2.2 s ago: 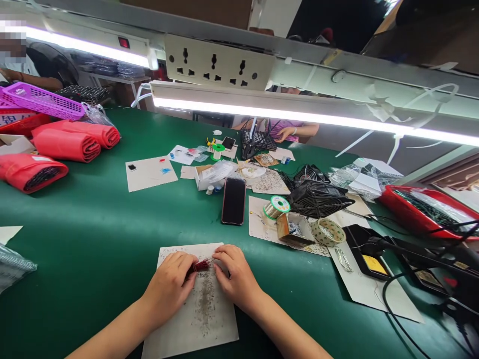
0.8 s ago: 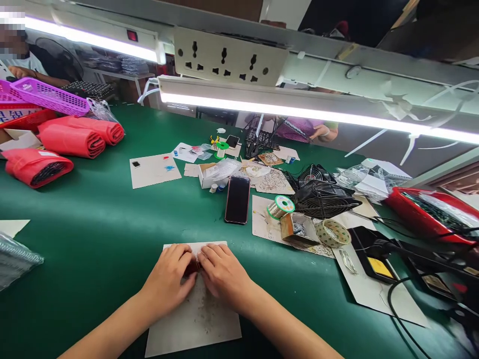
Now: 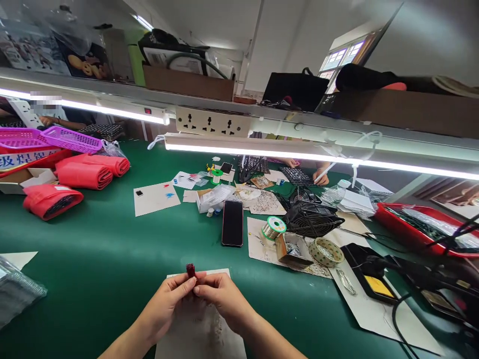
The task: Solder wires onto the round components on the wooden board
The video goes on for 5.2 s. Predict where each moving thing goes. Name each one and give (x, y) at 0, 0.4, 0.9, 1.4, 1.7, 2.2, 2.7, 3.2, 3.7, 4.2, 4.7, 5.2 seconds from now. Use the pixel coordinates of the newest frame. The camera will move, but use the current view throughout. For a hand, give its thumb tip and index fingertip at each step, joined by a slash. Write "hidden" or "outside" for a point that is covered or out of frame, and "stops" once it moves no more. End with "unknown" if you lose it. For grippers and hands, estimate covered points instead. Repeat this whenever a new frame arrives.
bundle of short red wires: (192, 278) (192, 280) (194, 282) (195, 284) (199, 286) (198, 285) (201, 289) (201, 288) (199, 288) (203, 293) (198, 300) (191, 284)
left hand: (197, 277)/(205, 276) (196, 274)/(200, 283) (200, 286)/(209, 279) (201, 286)/(209, 288) (199, 295)/(208, 280) (200, 287)/(208, 283) (205, 300)/(210, 301) (204, 292)/(215, 285) (204, 292)/(212, 298) (206, 305)/(211, 301) (207, 297)/(200, 310) (199, 277)/(193, 291)
right hand: (194, 285)/(190, 295) (200, 280)/(192, 281) (198, 284)/(196, 293) (198, 295)/(198, 301) (198, 302)/(192, 305) (200, 314)/(194, 317) (204, 301)/(202, 307) (203, 296)/(201, 299) (204, 311)/(196, 321) (206, 307)/(202, 314) (202, 310)/(199, 323) (222, 304)/(226, 312)

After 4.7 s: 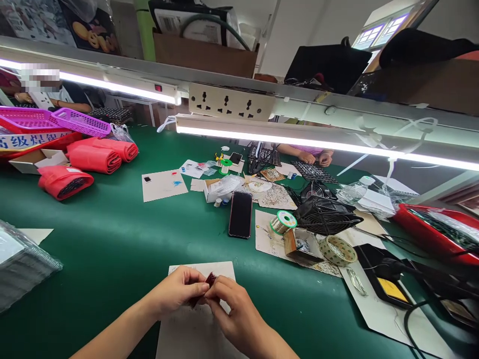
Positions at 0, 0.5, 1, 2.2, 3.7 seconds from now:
bundle of short red wires: (204, 288) (198, 272) (204, 287) (205, 289) (192, 254)
left hand: (214, 286)/(206, 297) (207, 267)/(200, 279) (211, 287)/(220, 286) (200, 291)/(209, 295) (184, 252)/(189, 257)
right hand: (208, 298)/(205, 309) (229, 295)/(233, 302) (229, 277)/(220, 275) (214, 288)/(219, 292) unknown

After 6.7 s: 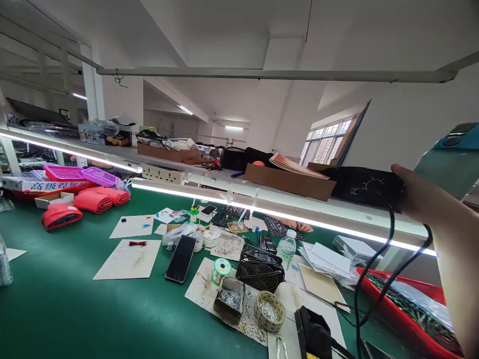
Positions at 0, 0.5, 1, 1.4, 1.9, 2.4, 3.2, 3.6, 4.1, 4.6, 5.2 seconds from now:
black smartphone: (180, 258) (180, 258) (180, 258) (180, 258) (180, 258) (180, 258) (180, 258) (180, 258) (185, 256) (174, 266) (164, 313)

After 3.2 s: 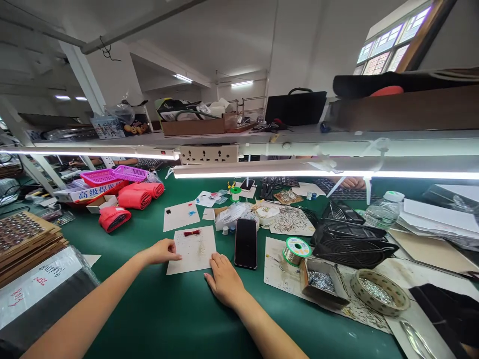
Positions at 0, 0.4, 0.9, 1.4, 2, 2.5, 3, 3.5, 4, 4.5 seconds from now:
black smartphone: (245, 242) (245, 242) (247, 244) (246, 261) (262, 321) (264, 330) (262, 332) (249, 314) (248, 312) (261, 330)
left hand: (179, 257)/(176, 256) (185, 261)/(182, 263) (209, 260)/(206, 278) (238, 262)/(240, 255) outside/(256, 309) (248, 322)/(260, 317) (244, 323)/(263, 326) (235, 312)/(250, 312) (233, 309)/(249, 310) (244, 325)/(258, 325)
right hand: (206, 274)/(206, 260) (208, 273)/(207, 267) (255, 237)/(255, 237) (267, 242)/(242, 245) (299, 312)/(264, 292) (299, 314)/(265, 301) (294, 335)/(286, 302) outside/(263, 348) outside/(254, 351) outside/(259, 331)

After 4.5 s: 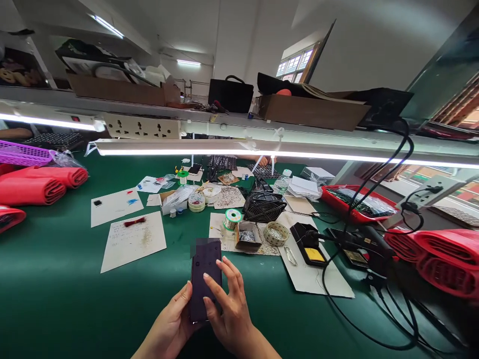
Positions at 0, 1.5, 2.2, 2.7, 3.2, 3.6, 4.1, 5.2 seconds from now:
black smartphone: (206, 280) (206, 283) (203, 281) (203, 279) (216, 290) (212, 289) (203, 279) (196, 273)
left hand: (192, 282)/(204, 277) (195, 286)/(202, 276) (188, 281)/(202, 275) (190, 279)/(201, 274) (203, 297)/(215, 292) (200, 290)/(210, 283) (190, 278)/(200, 274) (182, 274)/(195, 269)
right hand: (211, 297)/(203, 279) (203, 303)/(200, 275) (226, 289)/(216, 281) (222, 290)/(212, 275) (211, 288)/(211, 259) (224, 285)/(220, 263) (221, 298)/(210, 285) (217, 289)/(217, 266)

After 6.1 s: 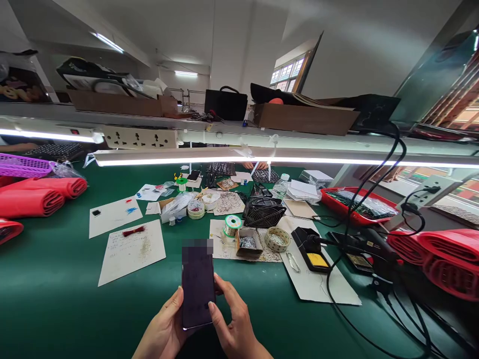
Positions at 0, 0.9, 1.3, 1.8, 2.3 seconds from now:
right hand: (214, 304)/(214, 276) (217, 301)/(217, 274) (218, 302)/(213, 278) (213, 320)/(203, 313) (203, 333)/(198, 324)

